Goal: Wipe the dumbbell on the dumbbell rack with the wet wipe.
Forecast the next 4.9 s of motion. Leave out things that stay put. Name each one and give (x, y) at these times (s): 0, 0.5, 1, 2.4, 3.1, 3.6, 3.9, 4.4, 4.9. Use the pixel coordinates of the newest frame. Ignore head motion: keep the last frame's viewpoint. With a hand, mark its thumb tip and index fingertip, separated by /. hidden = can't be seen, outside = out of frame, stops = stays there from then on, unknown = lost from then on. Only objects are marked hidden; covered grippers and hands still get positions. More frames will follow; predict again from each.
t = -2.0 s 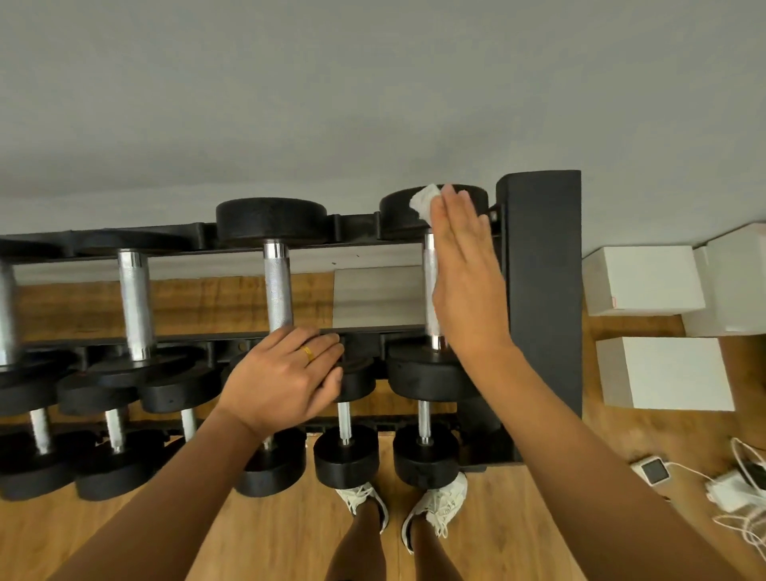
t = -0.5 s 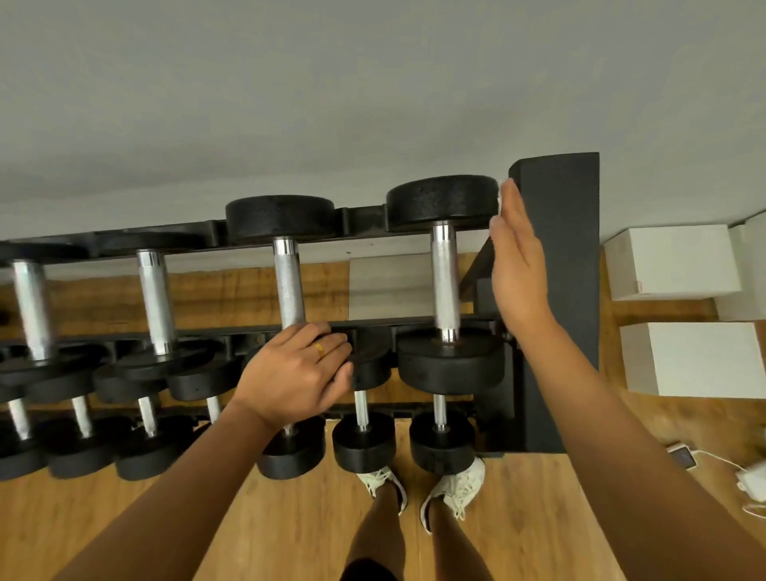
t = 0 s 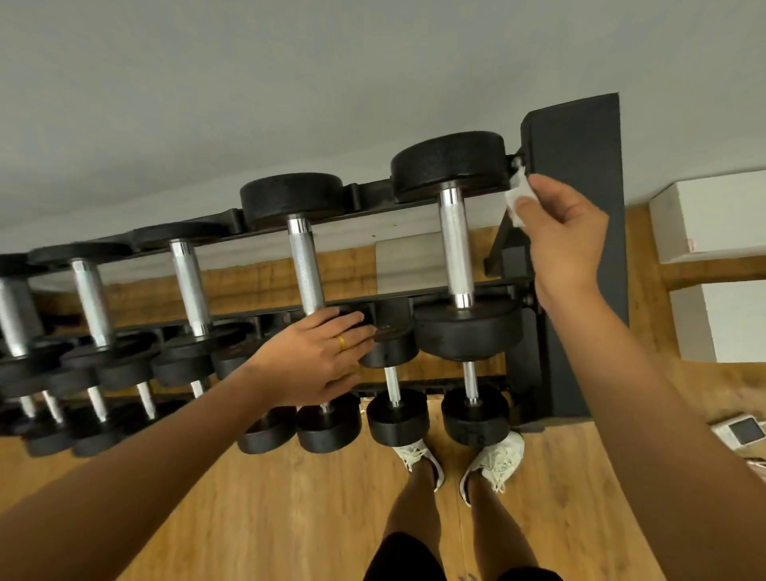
white wet wipe: (518, 196) (476, 207) (472, 207) (473, 224) (480, 267) (469, 205) (464, 209) (463, 220) (471, 271)
right hand: (518, 196)/(525, 175) (480, 205)/(484, 191) (472, 204)/(472, 190) (473, 220)/(474, 205) (478, 271)/(478, 261) (470, 203)/(472, 193) (467, 207)/(463, 205) (468, 216)/(464, 211) (472, 264)/(469, 262)

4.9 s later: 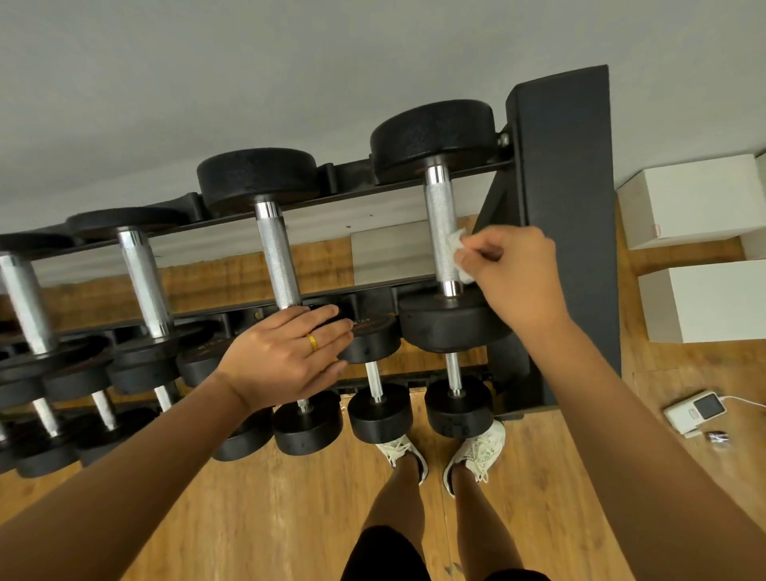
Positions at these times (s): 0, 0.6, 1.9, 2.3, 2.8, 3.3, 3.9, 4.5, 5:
white wet wipe: (460, 254) (464, 262) (450, 225) (458, 253) (458, 273) (434, 203) (430, 189) (436, 257) (441, 276)
right hand: (461, 247)/(457, 245) (463, 262)/(462, 247) (454, 219)/(450, 229) (456, 248)/(456, 241) (460, 272)/(458, 264) (442, 206)/(441, 197) (439, 196)/(437, 193) (442, 258)/(440, 253) (447, 272)/(441, 264)

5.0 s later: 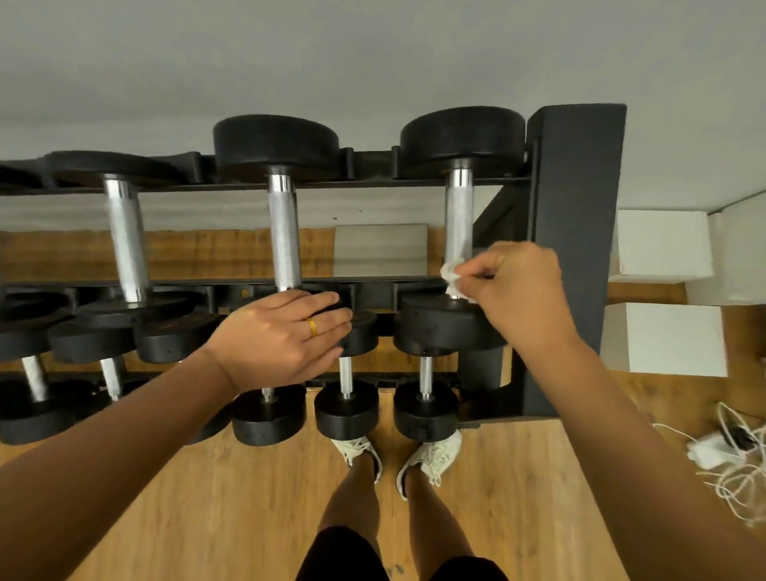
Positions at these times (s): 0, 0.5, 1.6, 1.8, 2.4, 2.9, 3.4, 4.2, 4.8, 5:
white wet wipe: (452, 278) (464, 191) (432, 260) (441, 293) (442, 215) (437, 270) (431, 214) (431, 279) (431, 210) (436, 244)
right hand: (459, 275)/(454, 266) (469, 202)/(467, 186) (448, 264)/(438, 256) (461, 292)/(443, 292) (478, 214)/(439, 216) (497, 264)/(437, 264) (488, 229)/(427, 205) (494, 271)/(429, 270) (506, 233)/(434, 214) (520, 250)/(449, 245)

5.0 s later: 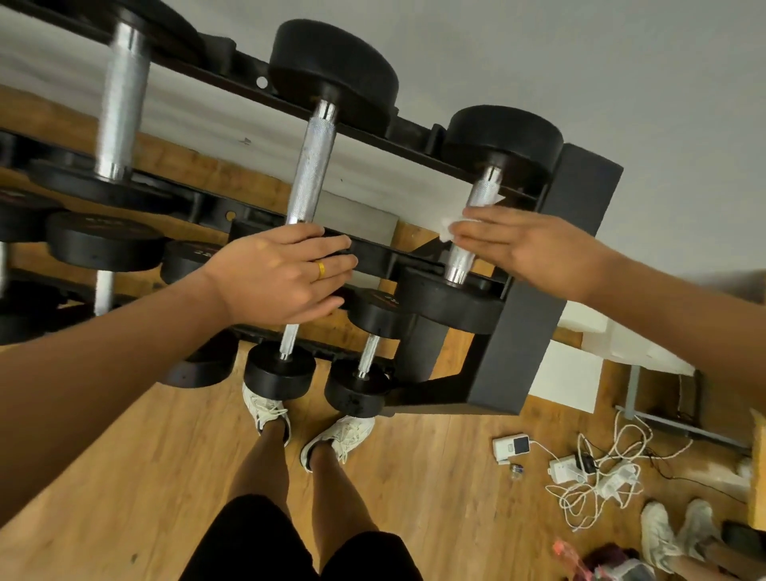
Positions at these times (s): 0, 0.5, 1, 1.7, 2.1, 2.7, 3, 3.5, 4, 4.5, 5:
white wet wipe: (449, 229) (519, 246) (505, 319) (501, 319) (488, 311) (479, 311) (491, 330) (450, 291) (425, 280) (415, 270) (455, 305)
right hand: (518, 258)/(463, 233) (521, 258)/(525, 230) (509, 324)/(513, 307) (508, 328)/(512, 312) (489, 326)/(498, 312) (482, 335)/(494, 314) (426, 332)/(464, 299) (431, 342)/(425, 289) (390, 330)/(390, 279) (384, 325)/(380, 278) (461, 338)/(505, 307)

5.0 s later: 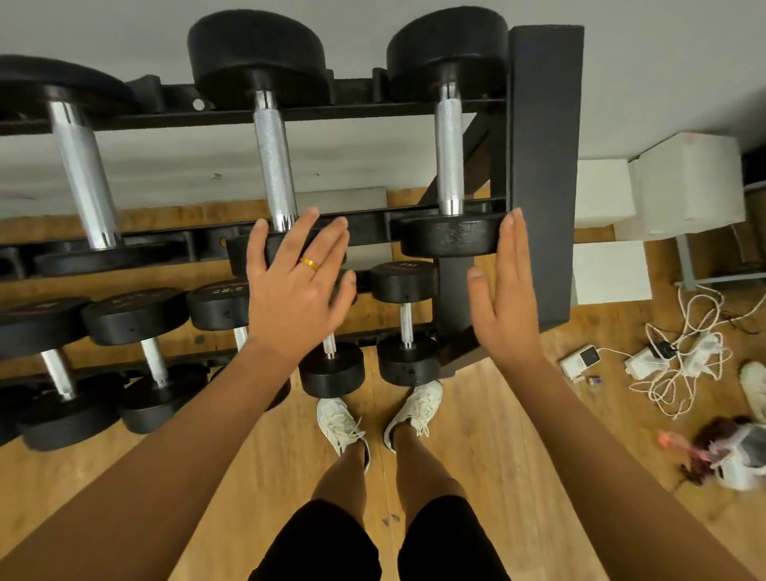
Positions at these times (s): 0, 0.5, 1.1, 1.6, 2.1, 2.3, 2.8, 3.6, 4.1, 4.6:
white wet wipe: (461, 236) (512, 253) (444, 303) (430, 277) (438, 276) (438, 281) (436, 284) (428, 287) (426, 291) (430, 281)
left hand: (341, 262)/(331, 229) (338, 257)/(333, 230) (369, 338)/(365, 306) (365, 303)/(356, 283) stops
right hand: (478, 264)/(509, 216) (529, 258)/(520, 230) (450, 311)/(447, 292) (434, 284)/(435, 270) (442, 280)/(446, 269) (444, 283)/(445, 272) (441, 286)/(442, 278) (434, 295)/(433, 282) (411, 308)/(431, 279) (422, 289)/(435, 267)

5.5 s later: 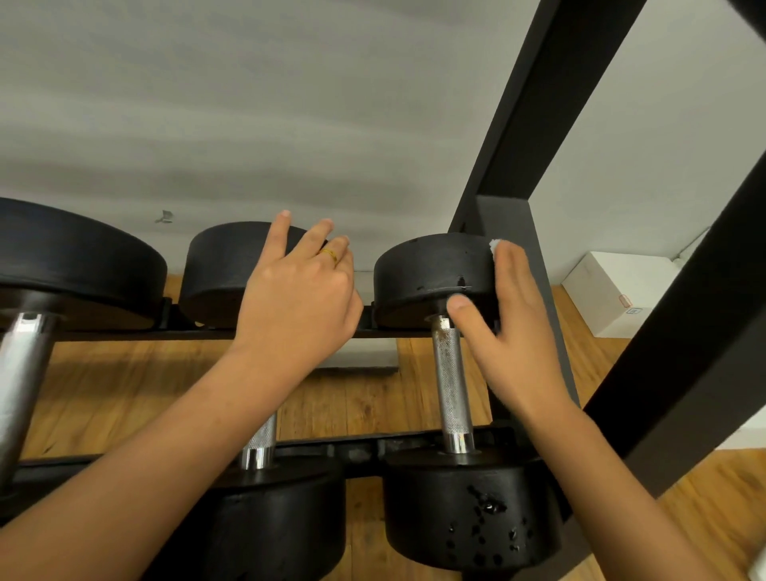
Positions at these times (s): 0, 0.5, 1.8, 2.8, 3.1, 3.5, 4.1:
white wet wipe: (494, 247) (465, 252) (456, 245) hidden hidden (435, 276) (501, 299)
left hand: (348, 280)/(333, 252) (350, 280)/(335, 254) (335, 265)/(325, 225) (320, 257)/(314, 223) (318, 257)/(313, 222) (320, 259)/(315, 224) (325, 260)/(317, 220)
right hand: (452, 288)/(489, 242) (434, 318)/(475, 239) (413, 333)/(401, 261) (369, 320)/(355, 252) (401, 332)/(385, 272) (460, 309)/(428, 254) (518, 294)/(509, 279)

